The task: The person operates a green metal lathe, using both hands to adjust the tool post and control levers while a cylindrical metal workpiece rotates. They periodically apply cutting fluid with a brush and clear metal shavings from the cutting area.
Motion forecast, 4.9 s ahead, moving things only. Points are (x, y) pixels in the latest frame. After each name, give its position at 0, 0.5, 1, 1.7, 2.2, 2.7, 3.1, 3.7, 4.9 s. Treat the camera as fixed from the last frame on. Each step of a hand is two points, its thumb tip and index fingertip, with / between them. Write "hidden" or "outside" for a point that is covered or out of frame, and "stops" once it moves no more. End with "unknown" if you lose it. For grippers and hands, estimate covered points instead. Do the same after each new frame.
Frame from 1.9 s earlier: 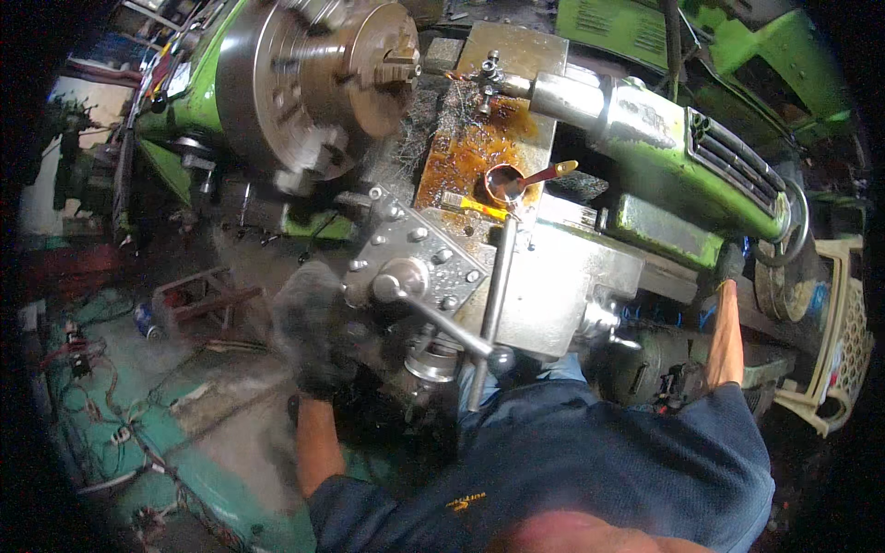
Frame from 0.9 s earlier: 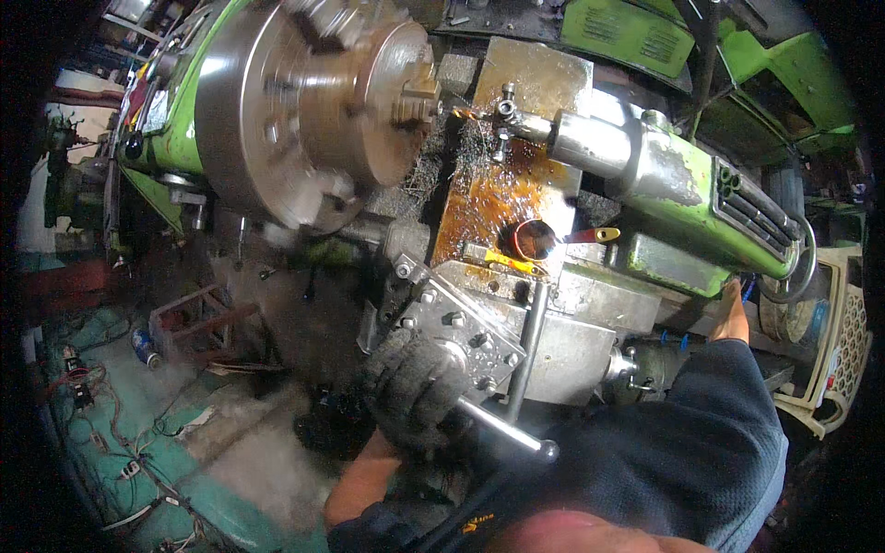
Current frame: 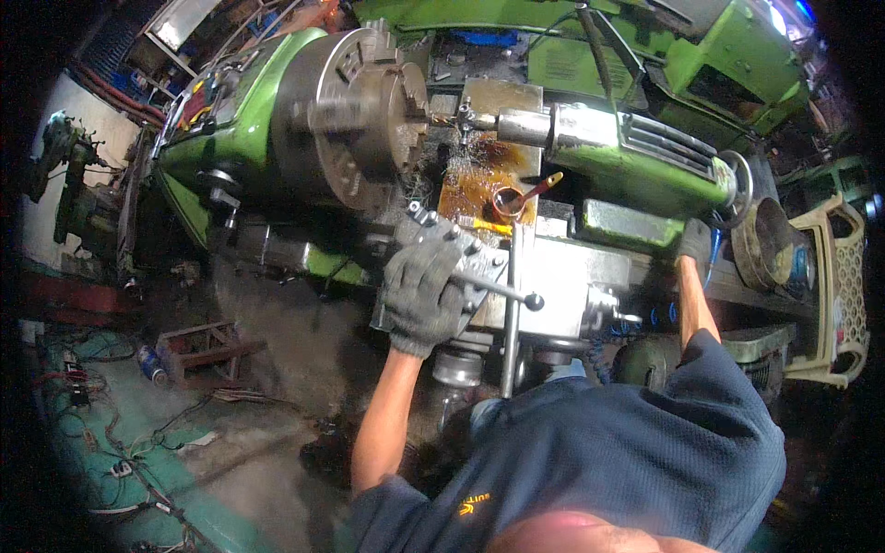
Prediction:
green lathe tailstock: (629, 166) (642, 189) stops
left hand: (453, 282)/(454, 249) (383, 328)/(363, 310) (394, 452)/(393, 451) (318, 364)/(317, 353) (208, 135)/(201, 117) (247, 95)/(247, 94) (255, 79)/(253, 70) (251, 72)/(249, 72) (259, 69)/(255, 71)
right hand: (692, 219)/(695, 223) (343, 242)/(334, 212) (258, 357)/(243, 345) (485, 314)/(490, 286) (506, 323)/(506, 311) (521, 321)/(519, 310) (520, 325)/(521, 316) (520, 322)/(521, 306) (515, 321)/(514, 308)

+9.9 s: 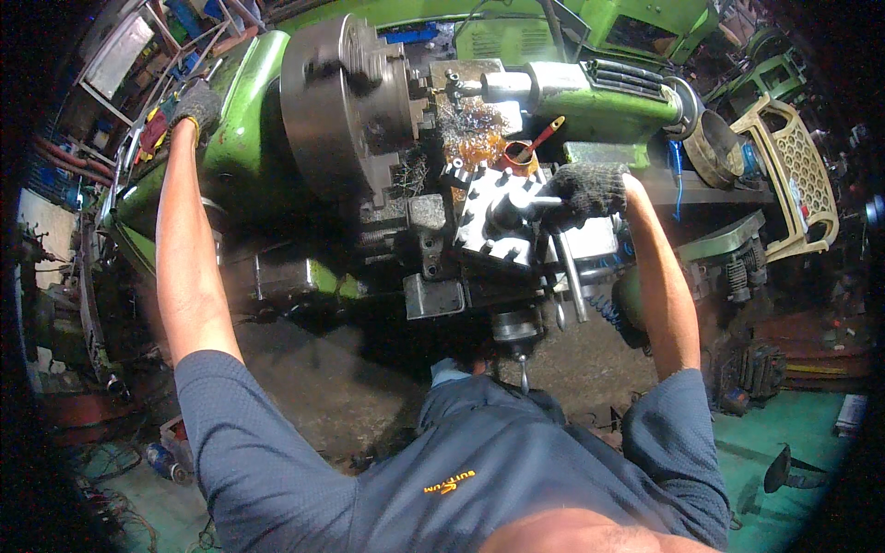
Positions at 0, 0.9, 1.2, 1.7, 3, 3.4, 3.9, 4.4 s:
left hand: (204, 93)/(203, 91) (204, 97)/(202, 93) (202, 98)/(198, 96) (209, 88)/(206, 87) (206, 101)/(202, 98) (204, 99)/(201, 97) (204, 98)/(203, 101) (274, 253)/(261, 233)
right hand: (580, 219)/(572, 214) (570, 223)/(562, 216) (579, 223)/(571, 215) (564, 220)/(556, 212) (556, 221)/(548, 218) (557, 223)/(543, 216) (564, 165)/(553, 164) (578, 208)/(581, 208)

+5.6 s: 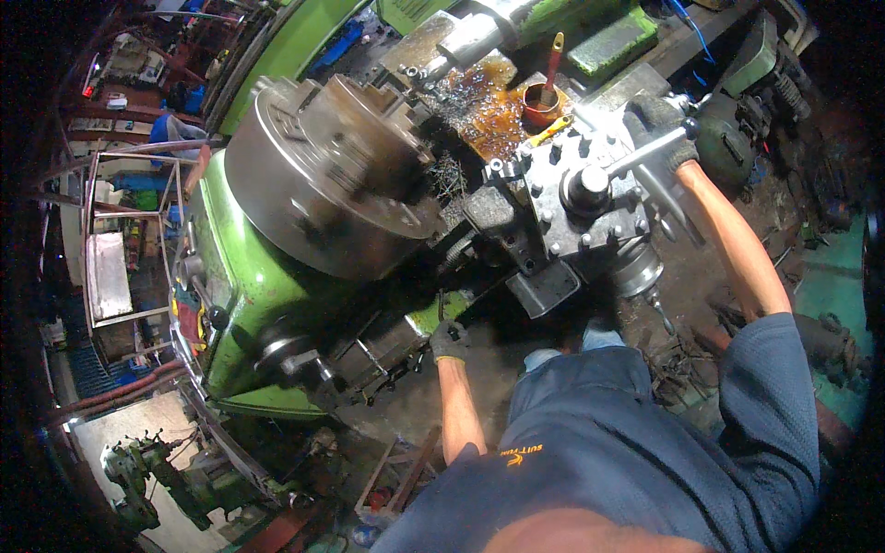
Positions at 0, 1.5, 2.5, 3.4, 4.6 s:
thin bent metal control lever: (441, 310) (469, 318) stops
left hand: (448, 318)/(448, 324) (507, 335)/(501, 339) (297, 298)/(290, 289) (237, 248)/(239, 248) (235, 249)/(237, 249)

